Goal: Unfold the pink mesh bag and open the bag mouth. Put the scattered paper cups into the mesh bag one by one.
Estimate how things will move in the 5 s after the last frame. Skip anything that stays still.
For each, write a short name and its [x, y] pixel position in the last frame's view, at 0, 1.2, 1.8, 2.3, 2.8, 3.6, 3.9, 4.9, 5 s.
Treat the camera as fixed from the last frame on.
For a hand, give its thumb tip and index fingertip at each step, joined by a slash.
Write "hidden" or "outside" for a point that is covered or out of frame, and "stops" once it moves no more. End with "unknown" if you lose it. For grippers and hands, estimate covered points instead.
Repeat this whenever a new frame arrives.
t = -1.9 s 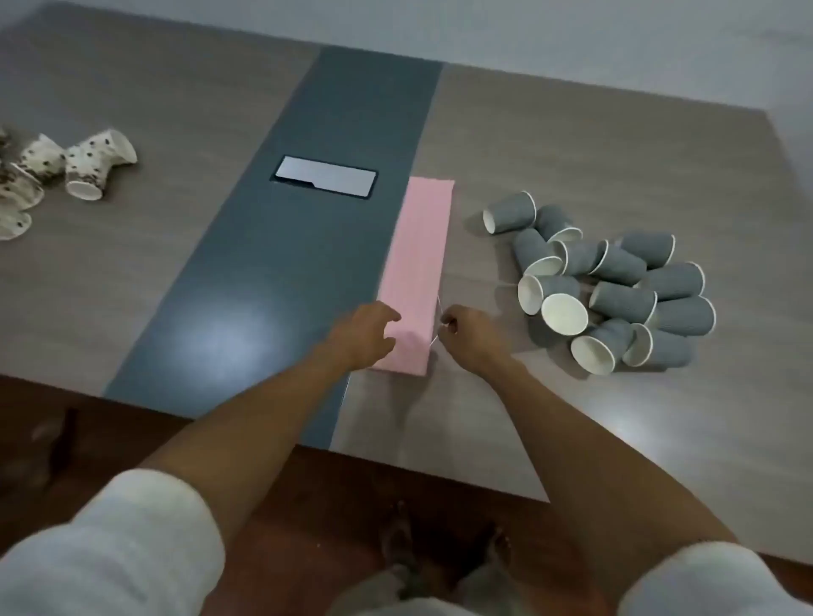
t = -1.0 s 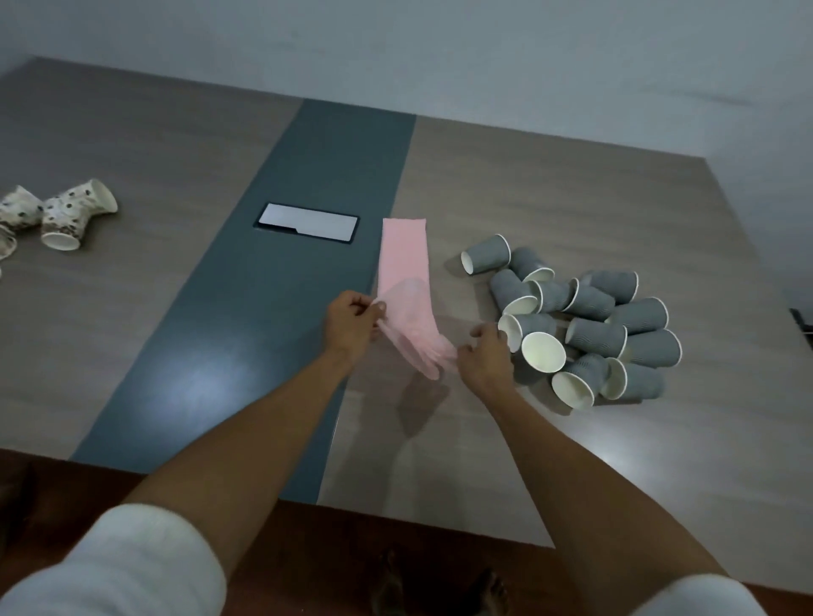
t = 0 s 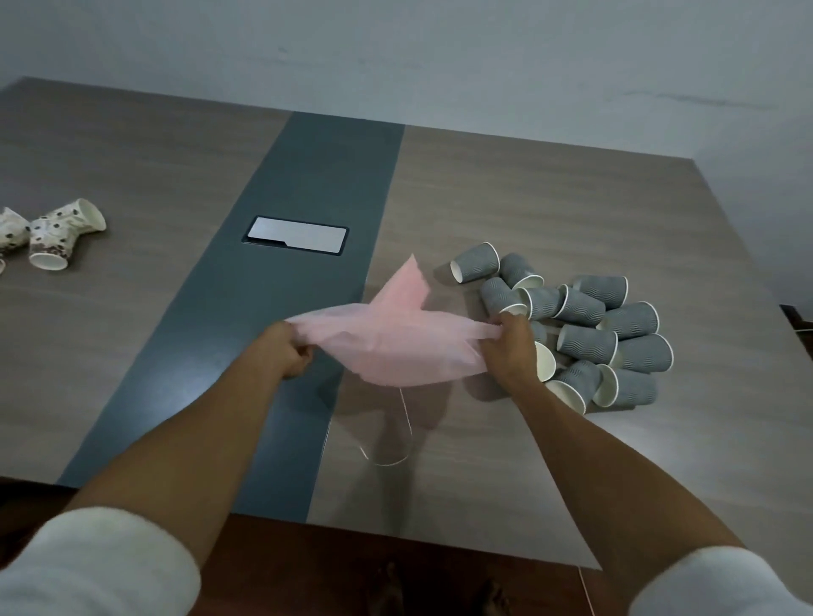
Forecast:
pink mesh bag: [396, 338] [384, 291] [388, 324] [405, 345] [415, 345] [383, 331] [386, 335] [436, 306] [440, 304]
left hand: [304, 327]/[304, 329] [300, 277]/[314, 273] [250, 285]/[267, 279] [319, 319]/[308, 355] [387, 324]/[381, 329] [335, 294]/[341, 276] [316, 317]/[332, 260] [386, 304]/[385, 254] [389, 306]/[390, 253]
right hand: [483, 337]/[489, 330] [499, 302]/[499, 288] [496, 315]/[476, 313] [518, 310]/[498, 306] [492, 276]/[509, 287] [403, 361]/[409, 332] [433, 356]/[425, 338] [517, 303]/[503, 290] [523, 305]/[510, 290]

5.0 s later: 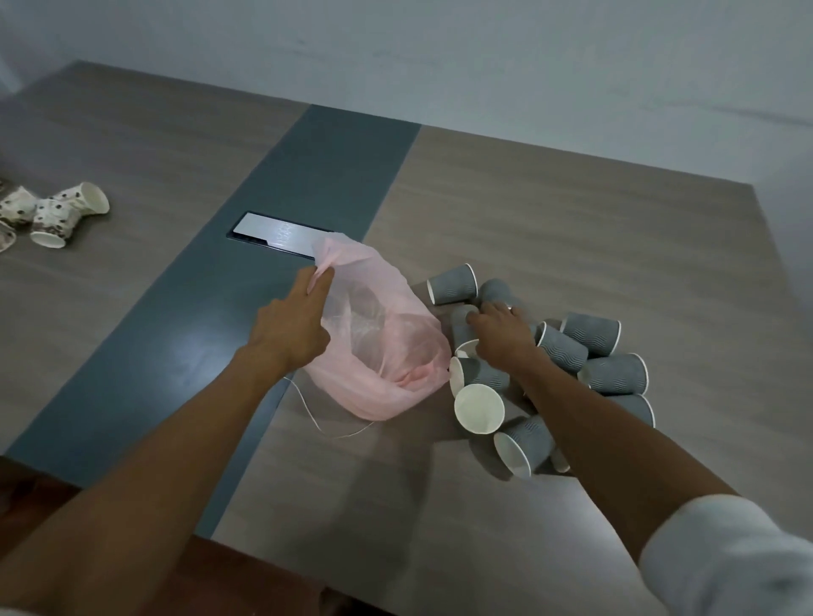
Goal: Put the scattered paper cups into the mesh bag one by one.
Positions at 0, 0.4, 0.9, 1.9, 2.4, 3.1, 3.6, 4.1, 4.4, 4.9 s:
pink mesh bag: [377, 333] [377, 331] [385, 340] [369, 351] [362, 343] [379, 325] [397, 324] [400, 327] [406, 324] [408, 325]
gray paper cup: [465, 328] [455, 292] [403, 320] stops
gray paper cup: [478, 373] [478, 373] [478, 373] [478, 373] [427, 332] [362, 352] [375, 337] stops
gray paper cup: [451, 285] [451, 285] [451, 285] [451, 285] [451, 285] [451, 285] [451, 282] [387, 293] [369, 300] [369, 300]
gray paper cup: [498, 295] [498, 295] [498, 295] [498, 295] [498, 295] [498, 295] [498, 295] [498, 295] [496, 282] [492, 258]
left hand: [320, 329]/[327, 273] [315, 341]/[325, 270] [341, 341]/[342, 268] [338, 373]/[334, 273] [330, 329]/[327, 277] [311, 303]/[323, 254] [324, 299]/[326, 263] [337, 307]/[348, 240] [346, 305]/[356, 245] [347, 335]/[344, 254]
right hand: [484, 341]/[475, 322] [477, 290]/[474, 293] [470, 374]/[469, 368] [446, 352]/[448, 346] [423, 337]/[435, 316] [377, 361]/[354, 334] [471, 282]/[470, 279] [419, 283]/[417, 283] [476, 282]/[465, 279] [514, 273]/[510, 270]

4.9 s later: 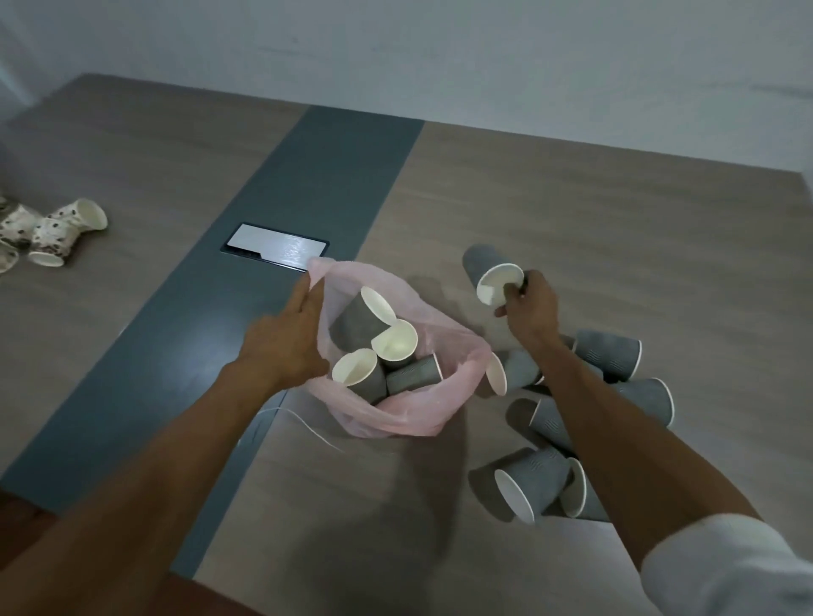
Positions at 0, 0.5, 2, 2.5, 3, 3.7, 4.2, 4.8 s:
pink mesh bag: [396, 353] [397, 360] [386, 369] [386, 366] [384, 369] [410, 305] [432, 306] [464, 319]
gray paper cup: [492, 274] [377, 405] stops
gray paper cup: [588, 370] [588, 370] [546, 377] [433, 322] [470, 347] stops
left hand: [329, 366]/[324, 278] [343, 397]/[335, 283] [339, 411]/[315, 290] [342, 404]/[306, 287] [332, 406]/[303, 292] [362, 354]/[314, 252] [380, 364]/[332, 247] [387, 318]/[370, 290]
right hand: [517, 290]/[513, 287] [448, 342]/[436, 333] [544, 392]/[536, 370] [455, 323]/[458, 324] [475, 355]/[480, 372] [543, 265]/[540, 260] [546, 301]/[544, 294] [629, 346]/[635, 346]

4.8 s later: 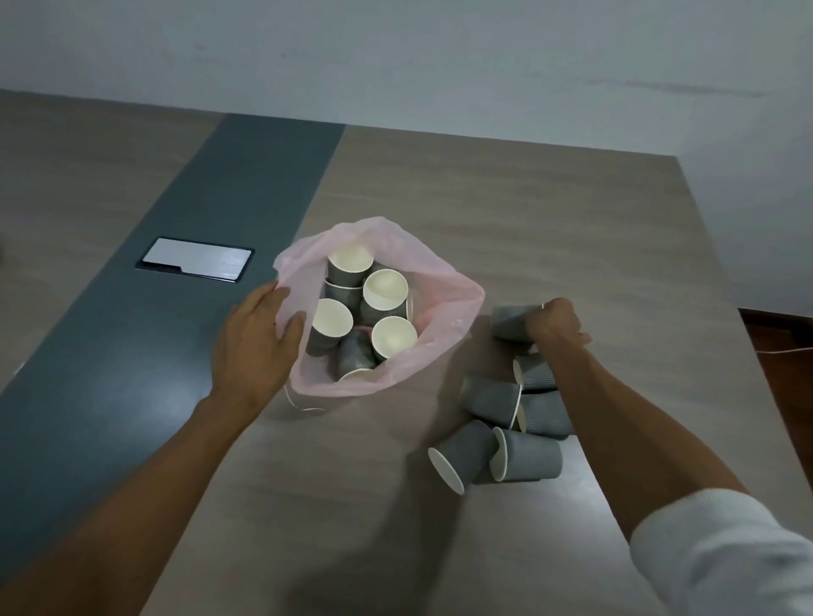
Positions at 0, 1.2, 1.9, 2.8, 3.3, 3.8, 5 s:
pink mesh bag: [377, 307] [369, 316] [364, 317] [339, 332] [369, 319] [390, 316] [379, 320]
gray paper cup: [516, 323] [354, 347] stops
gray paper cup: [490, 400] [475, 384] [324, 312] [324, 312] [324, 312] [324, 312] hidden
gray paper cup: [462, 456] [462, 456] [462, 456] [392, 288] [376, 328] stops
gray paper cup: [533, 371] [533, 371] [533, 371] [533, 371] [533, 371] [549, 361] [321, 328]
left hand: [298, 313]/[282, 288] [298, 325]/[268, 274] [290, 323]/[275, 262] [296, 345]/[263, 280] [316, 333]/[284, 270] [341, 343]/[299, 282] [339, 334]/[284, 264]
right hand: [537, 318]/[544, 318] [469, 387]/[472, 364] [442, 347]/[446, 350] [425, 311]/[415, 302] [505, 351]/[509, 340] [564, 345]/[558, 342] [574, 403]/[574, 401]

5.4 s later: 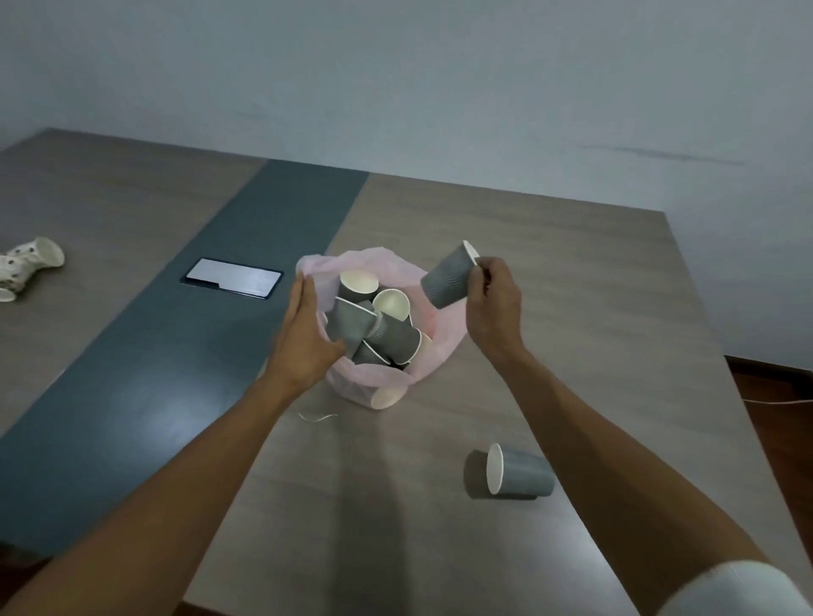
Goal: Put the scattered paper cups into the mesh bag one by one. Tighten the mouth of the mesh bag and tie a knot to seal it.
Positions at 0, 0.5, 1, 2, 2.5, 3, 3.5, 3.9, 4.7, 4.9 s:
pink mesh bag: [384, 326] [384, 326] [388, 335] [371, 329] [372, 331] [443, 319] [475, 344] [474, 332] [465, 340] [465, 345]
gray paper cup: [450, 274] [412, 315] [412, 315] [412, 315] [412, 315] hidden hidden hidden hidden hidden
gray paper cup: [520, 471] [520, 471] [514, 469] [370, 290] [370, 290] hidden hidden hidden hidden hidden
left hand: [351, 345]/[308, 271] [357, 341]/[310, 273] [361, 353]/[312, 282] [308, 310]/[297, 291] [300, 302]/[292, 296] [327, 272]/[328, 263] [335, 248]/[338, 242] [333, 242]/[332, 231] [357, 270]/[352, 258] [341, 247]/[337, 255]
right hand: [482, 271]/[472, 271] [455, 332]/[449, 335] [495, 493]/[480, 438] [445, 309]/[449, 306] [444, 291]/[442, 299] [591, 273]/[592, 266] [652, 300]/[646, 284] [668, 309]/[656, 297] [638, 311]/[636, 291] [653, 288]/[641, 301]

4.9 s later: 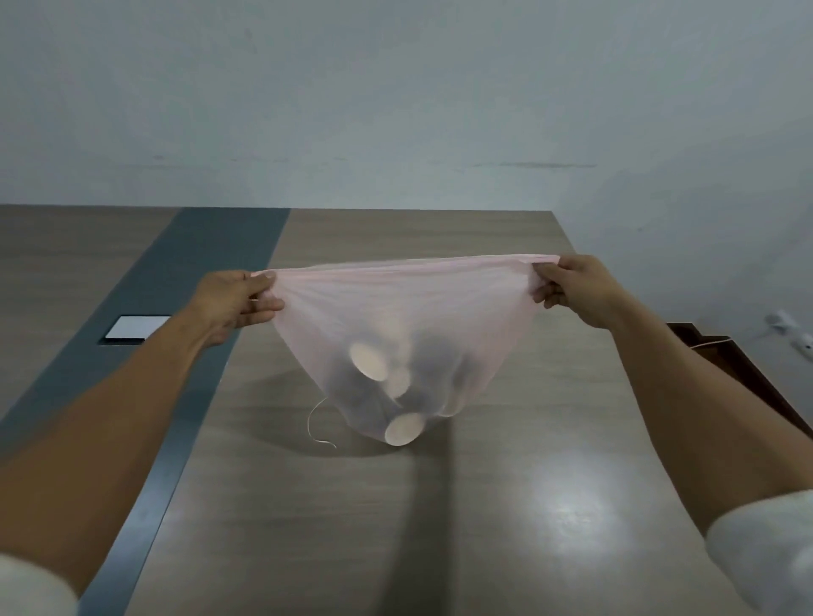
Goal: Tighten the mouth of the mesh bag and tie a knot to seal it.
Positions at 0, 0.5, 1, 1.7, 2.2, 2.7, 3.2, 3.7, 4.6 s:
pink mesh bag: [400, 343] [408, 346] [410, 341] [409, 361] [405, 370] [402, 375] [417, 373] [412, 379] [425, 387]
left hand: [272, 275]/[269, 284] [410, 292]/[402, 244] [402, 270]/[389, 283] [386, 303]/[387, 320] [389, 331]/[384, 348] [408, 350]/[397, 356] [416, 345]/[405, 368] [401, 346]/[393, 319] [412, 327]/[410, 319]
right hand: [537, 268]/[532, 280] [537, 254]/[534, 266] [527, 260]/[535, 235] [422, 315]/[421, 302] [421, 330]/[421, 329] [426, 333]/[435, 347] [469, 330]/[462, 328] [413, 350]/[441, 322] [433, 334]/[438, 322]

